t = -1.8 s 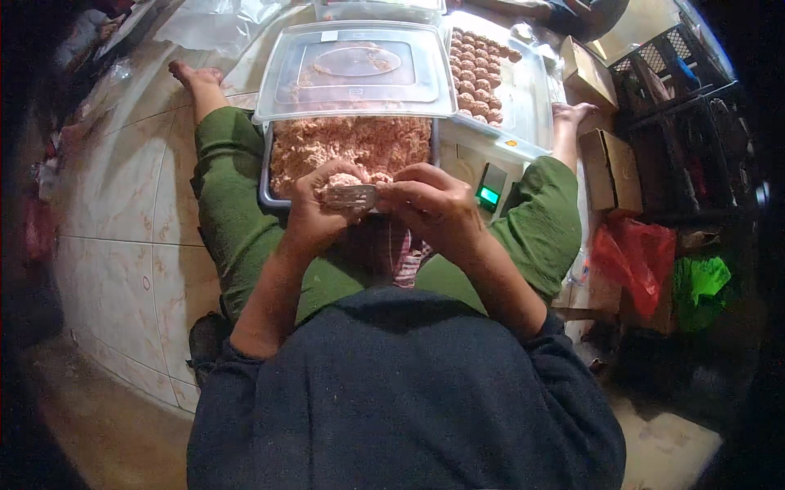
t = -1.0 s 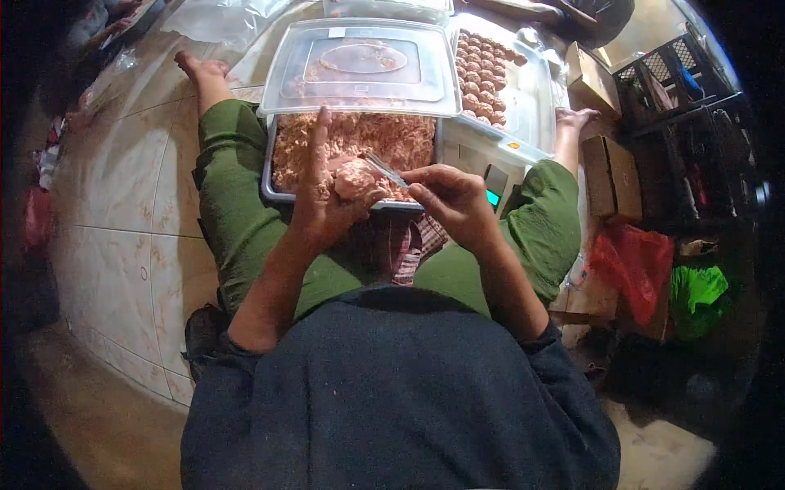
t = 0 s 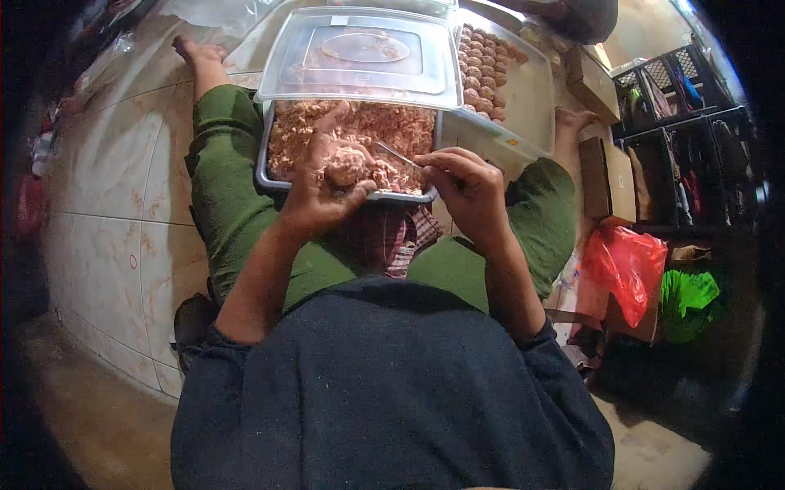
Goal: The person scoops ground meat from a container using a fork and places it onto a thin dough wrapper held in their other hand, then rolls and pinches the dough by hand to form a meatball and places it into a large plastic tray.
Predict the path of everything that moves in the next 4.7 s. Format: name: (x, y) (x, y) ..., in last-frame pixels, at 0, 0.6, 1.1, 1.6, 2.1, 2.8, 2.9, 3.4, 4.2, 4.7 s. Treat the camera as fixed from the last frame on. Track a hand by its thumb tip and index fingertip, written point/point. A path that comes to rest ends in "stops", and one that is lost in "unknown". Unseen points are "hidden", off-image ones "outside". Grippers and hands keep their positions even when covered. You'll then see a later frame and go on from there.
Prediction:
metal fork: (407, 160) (394, 173) (388, 147) (405, 150) stops
meatball in dough wrapper: (347, 165) (344, 177) (364, 163) (467, 160) (487, 172) (492, 174) (491, 174) (499, 176) (501, 171) (367, 206)
left hand: (376, 191)/(347, 117) (371, 192)/(362, 171) (343, 170)/(348, 120) (322, 142)/(316, 103) (223, 126)/(220, 122) (229, 127)/(229, 115) (230, 125)/(228, 115) (232, 124)/(230, 117) (265, 129)/(250, 111) (387, 230)/(392, 155)
right hand: (427, 171)/(421, 163) (410, 184)/(401, 167) (387, 171)/(379, 121) (458, 171)/(457, 141) (482, 172)/(483, 168) (508, 169)/(501, 157) (499, 169)/(491, 160) (494, 180)/(496, 168) (493, 177)/(494, 164) (409, 207)/(403, 163)

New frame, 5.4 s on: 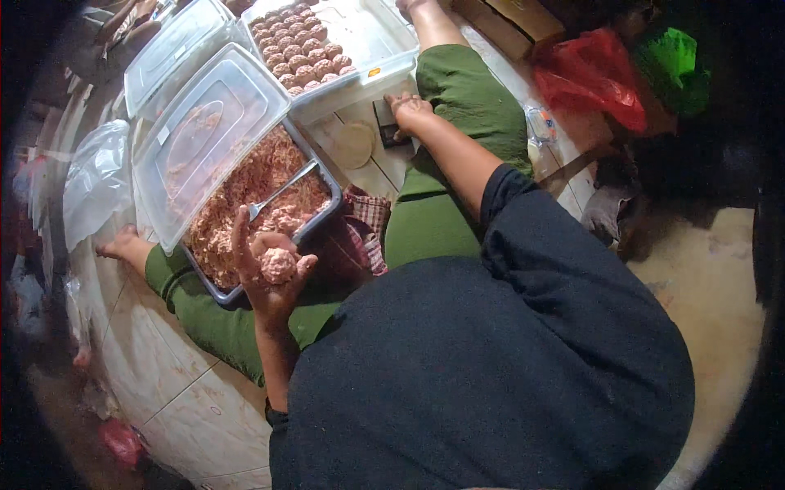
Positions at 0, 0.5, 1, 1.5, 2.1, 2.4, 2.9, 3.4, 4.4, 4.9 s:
metal fork: (281, 190) (281, 190) (258, 207) (271, 158) (242, 216) (231, 288) (220, 227) (275, 184) (235, 282) (227, 292)
meatball in dough wrapper: (278, 265) (271, 263) (243, 264) (243, 269) (238, 271) (242, 275) (228, 275) (240, 266) (233, 282) (241, 275)
left hand: (321, 258)/(241, 210) (299, 242)/(280, 241) (275, 251)/(204, 226) (271, 254)/(241, 240) (261, 253)/(226, 236) (265, 259)/(250, 257) (259, 258)/(210, 244) (270, 250)/(192, 237) (241, 271)/(247, 263) (260, 263)/(245, 255)
right hand: (402, 135)/(388, 99) (400, 113)/(392, 96) (282, 195)/(266, 192) (296, 152)/(302, 150) (286, 201)/(269, 195) (292, 243)/(258, 260) (269, 200)/(254, 191) (294, 172)/(307, 174) (294, 229)/(271, 239) (282, 251)/(259, 252)

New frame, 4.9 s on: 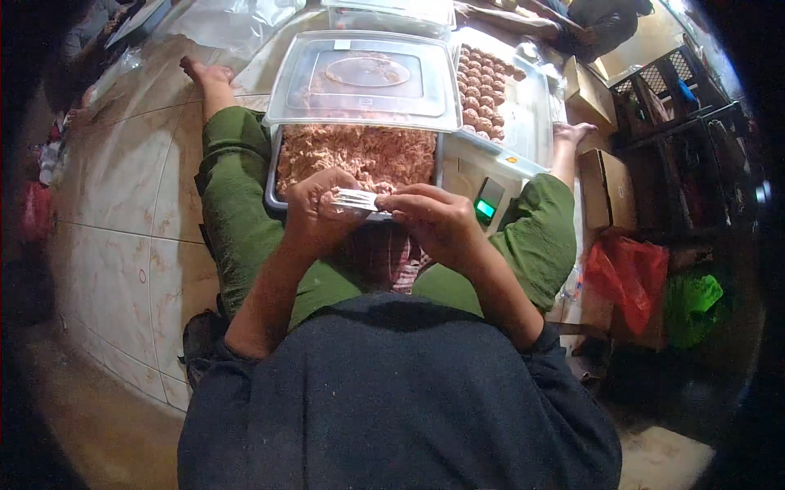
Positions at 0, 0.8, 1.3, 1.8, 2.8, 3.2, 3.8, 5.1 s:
metal fork: (375, 202) (366, 203) (399, 179) (366, 207) (389, 188) (372, 200) (369, 164) (386, 177)
meatball in dough wrapper: (340, 200) (335, 197) (337, 182) (329, 192) (340, 184) (338, 193) (347, 191) (495, 115)
left hand: (368, 207)/(357, 190) (360, 211)/(351, 194) (364, 191)/(328, 136) (357, 196)/(345, 187) (368, 193)/(311, 125) (362, 206)/(353, 188) (378, 223)/(339, 141) (208, 131)/(191, 130)
right hand: (400, 215)/(388, 200) (391, 230)/(368, 210) (416, 206)/(404, 186) (388, 223)/(370, 203) (403, 213)/(397, 191) (392, 215)/(380, 202) (387, 202)/(373, 155) (499, 124)/(508, 97)

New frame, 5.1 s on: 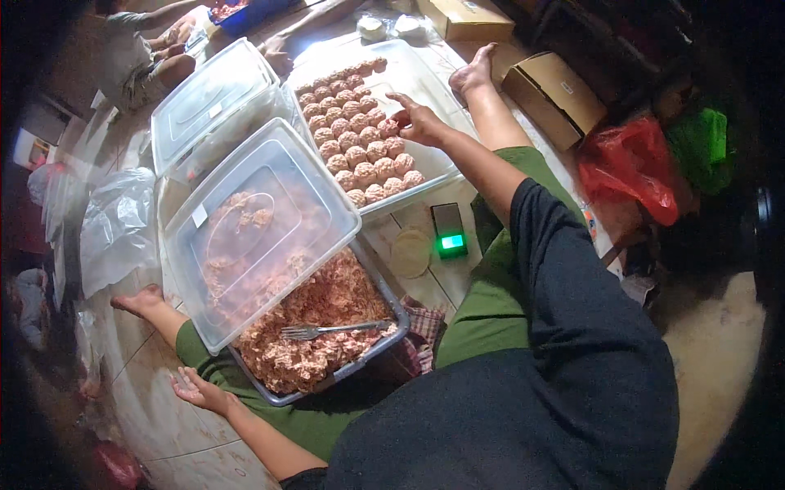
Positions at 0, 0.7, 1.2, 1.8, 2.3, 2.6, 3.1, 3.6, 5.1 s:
round dough wrapper: hidden hidden hidden hidden (406, 252) (415, 232) (358, 364) (348, 357) (361, 378)
left hand: (185, 370)/(173, 374) (182, 367)/(172, 371) (180, 367)/(171, 369) (192, 362)/(185, 363) (232, 388)/(211, 387) (292, 388)/(262, 379) (359, 375)/(341, 349) (340, 363)/(326, 343) (362, 379)/(345, 382)
right hand: (400, 133)/(386, 98) (392, 129)/(389, 98) (405, 124)/(384, 121) (405, 172)/(416, 165) (394, 243)/(390, 241) (409, 233)/(416, 227) (344, 113)/(359, 63) (432, 171)/(427, 166) (372, 378)/(354, 354)

